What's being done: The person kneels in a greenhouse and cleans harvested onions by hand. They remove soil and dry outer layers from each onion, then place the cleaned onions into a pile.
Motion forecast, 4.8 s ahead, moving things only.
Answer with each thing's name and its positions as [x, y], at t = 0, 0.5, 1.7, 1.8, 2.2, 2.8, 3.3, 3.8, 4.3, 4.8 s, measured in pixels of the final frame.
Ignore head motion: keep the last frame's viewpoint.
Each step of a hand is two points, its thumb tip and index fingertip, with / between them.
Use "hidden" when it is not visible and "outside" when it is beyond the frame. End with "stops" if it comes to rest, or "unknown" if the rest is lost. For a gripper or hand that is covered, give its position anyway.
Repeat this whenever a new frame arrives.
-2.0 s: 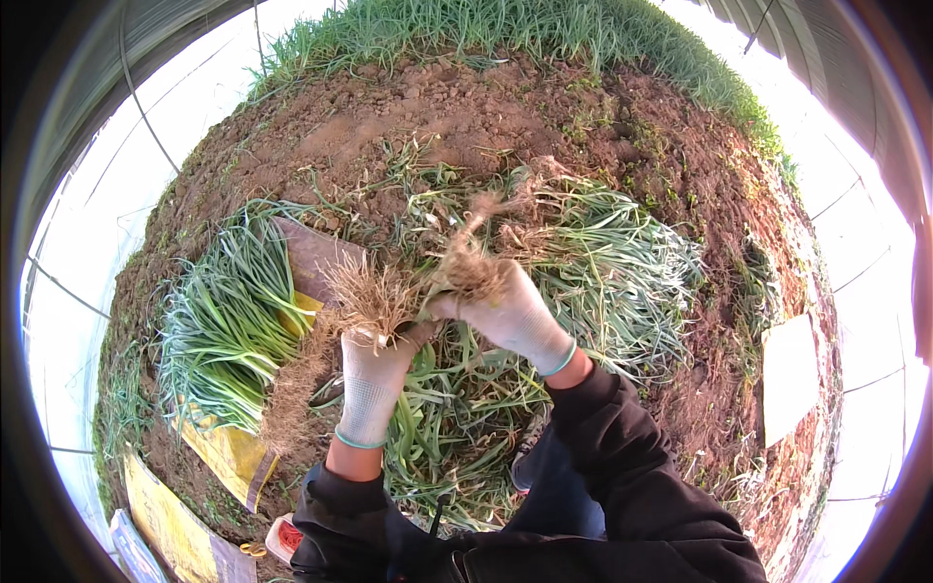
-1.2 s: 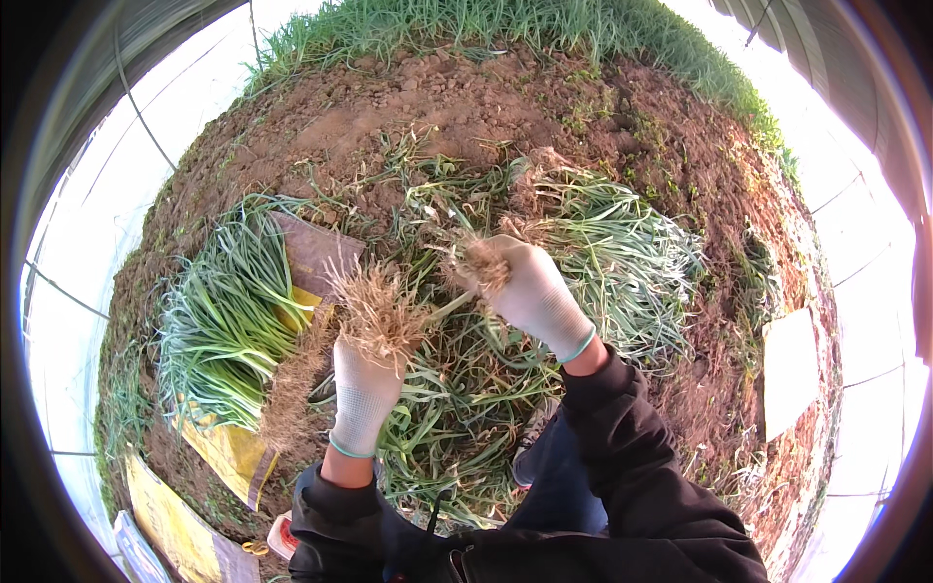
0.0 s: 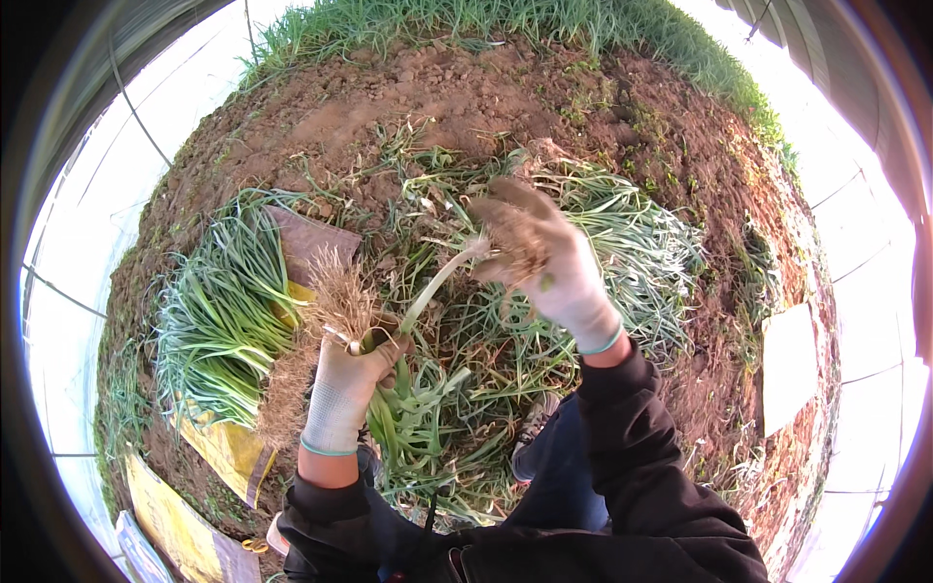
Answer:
bunch of green onions with roots: [354, 328] [346, 321] [326, 314] [333, 313] [331, 313] [354, 317] [342, 319] [337, 323] [328, 319] [273, 318]
white-stemmed green onion: [429, 293] [414, 299] [347, 281] [359, 287] [362, 291] [387, 308] [372, 309] hidden hidden hidden
thick leafy green onion: [532, 284] [494, 296] [517, 250] [496, 240] [513, 237] [428, 271] [421, 276] [453, 298] hidden hidden
left hand: [400, 340]/[390, 328] [402, 322]/[394, 311] [351, 302]/[360, 296] [370, 304]/[371, 302] [371, 309]/[375, 311] [414, 323]/[403, 313] [391, 325]/[384, 326] [384, 322]/[385, 306] [365, 313]/[351, 294] [295, 306]/[294, 304]
right hand: [482, 253]/[476, 219] [464, 248]/[451, 240] [546, 197]/[539, 211] [542, 201]/[539, 194] [527, 219]/[537, 220] [435, 294]/[435, 280] [563, 226]/[560, 219] [448, 279]/[448, 261] [457, 315]/[471, 323] [486, 410]/[488, 409]

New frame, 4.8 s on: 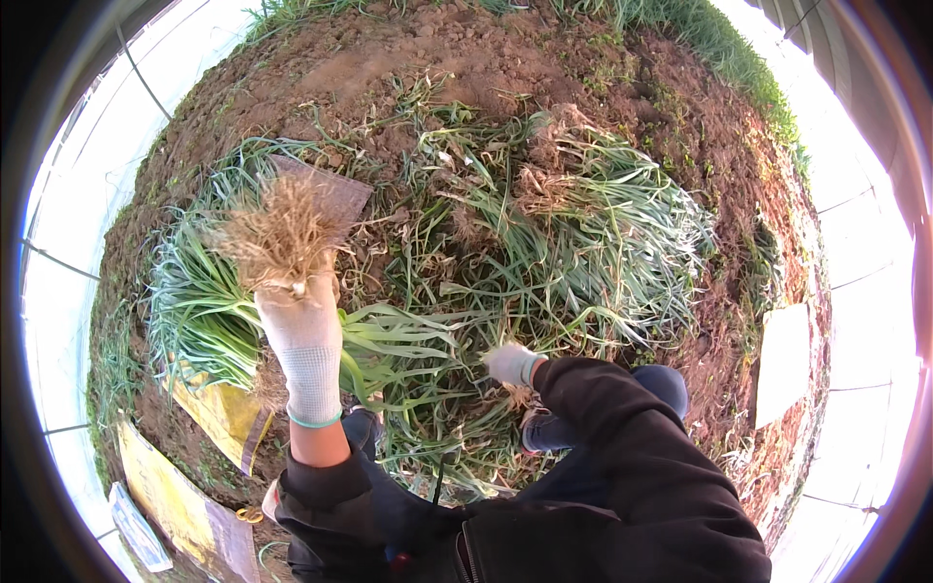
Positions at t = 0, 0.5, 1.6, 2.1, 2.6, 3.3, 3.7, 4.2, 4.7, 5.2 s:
bunch of green onions with roots: [292, 262] [369, 252] [415, 258] [424, 277] [394, 256] [374, 265] [345, 269] [328, 326] [336, 333] [367, 275]
slender green onion: [491, 354] [483, 230] [496, 235] [498, 256] [476, 220] [475, 207] hidden hidden hidden hidden
green onion with short roots: hidden hidden hidden hidden hidden hidden hidden [457, 200] [454, 190] [530, 143]
left hand: [319, 249]/[317, 247] [412, 268]/[410, 262] [458, 288]/[428, 255] [414, 294]/[411, 286] [423, 275]/[409, 261] [405, 278]/[381, 245] [384, 259]/[369, 241] [320, 316]/[342, 325] [346, 319]/[360, 313] [406, 264]/[403, 256]
right hand: [498, 373]/[499, 372] [490, 212]/[499, 213] [498, 206]/[514, 209] [533, 246]/[536, 238] [609, 231]/[617, 206] [476, 232]/[493, 231] [444, 298]/[453, 306] [469, 212]/[468, 208] [460, 200]/[468, 197] [515, 158]/[512, 149]

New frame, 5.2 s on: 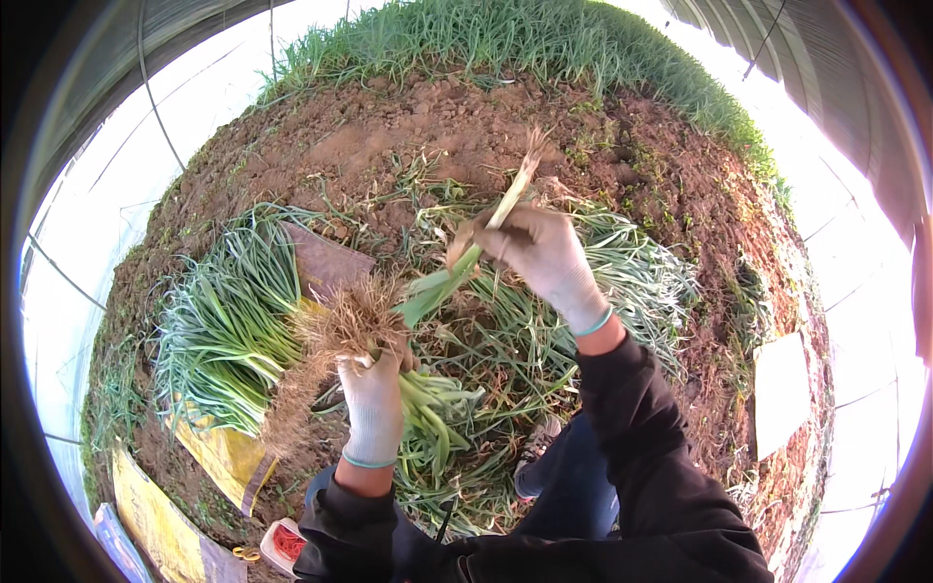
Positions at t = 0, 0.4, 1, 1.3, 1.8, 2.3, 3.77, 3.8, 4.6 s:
bunch of green onions with roots: [367, 335] [394, 329] [400, 332] [415, 333] [399, 336] [411, 334] [379, 323] [385, 325] [321, 363]
green onion with short roots: [493, 226] [466, 275] [475, 299] [494, 304] [480, 306] [483, 310] [484, 323] [473, 336] hidden
left hand: [399, 327]/[396, 321] [429, 342]/[414, 316] [414, 357]/[397, 336] [425, 356]/[427, 337] [433, 361]/[422, 348] [447, 358]/[447, 341] [411, 338]/[407, 314] [410, 336]/[405, 312] [323, 359]/[327, 363]
right hand: [481, 239]/[480, 231] [444, 333]/[444, 310] [571, 289]/[572, 286] [521, 266]/[541, 285] [521, 293]/[519, 281] [486, 297]/[496, 307] [484, 302]/[489, 299] [465, 322]/[470, 318] [435, 302]/[443, 301]

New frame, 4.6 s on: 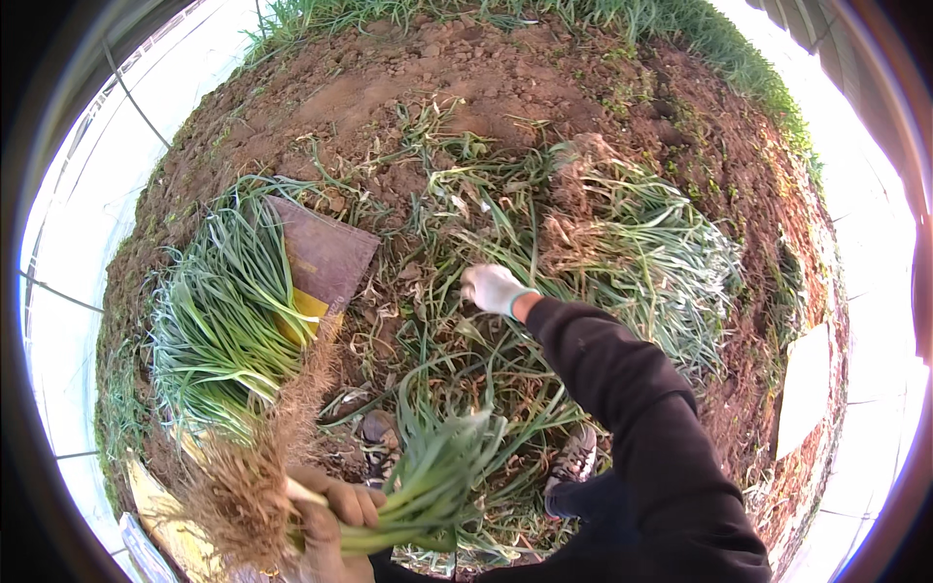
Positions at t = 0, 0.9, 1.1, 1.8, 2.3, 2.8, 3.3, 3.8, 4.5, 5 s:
bunch of green onions with roots: [313, 503] [349, 478] [362, 460] [434, 401] [422, 440] [424, 432] [413, 419] [427, 420] [413, 410] [447, 405]
green onion with bushy roots: hidden [591, 225] [715, 199] [523, 368] [532, 374] [550, 392] [521, 364] [542, 350] hidden hidden
thin green onion: hidden [609, 232] [733, 219] [593, 386] [636, 409] [662, 438] [646, 419] [683, 369] [633, 396] [581, 402]
left hand: [314, 509]/[322, 489] [385, 472]/[386, 452] [405, 453]/[408, 438] [498, 416]/[480, 384] [500, 456]/[484, 433] [494, 458]/[481, 435] [470, 435]/[457, 410] [479, 440]/[450, 403] [408, 418]/[393, 369] [504, 430]/[484, 394]
right hand: [463, 290]/[472, 286] [588, 162]/[593, 159] [741, 117]/[745, 132] [525, 361]/[551, 360] [610, 362]/[616, 343] [633, 399]/[621, 299] [610, 362]/[610, 324] [723, 258]/[721, 259] [697, 313]/[652, 273] [704, 369]/[640, 332]

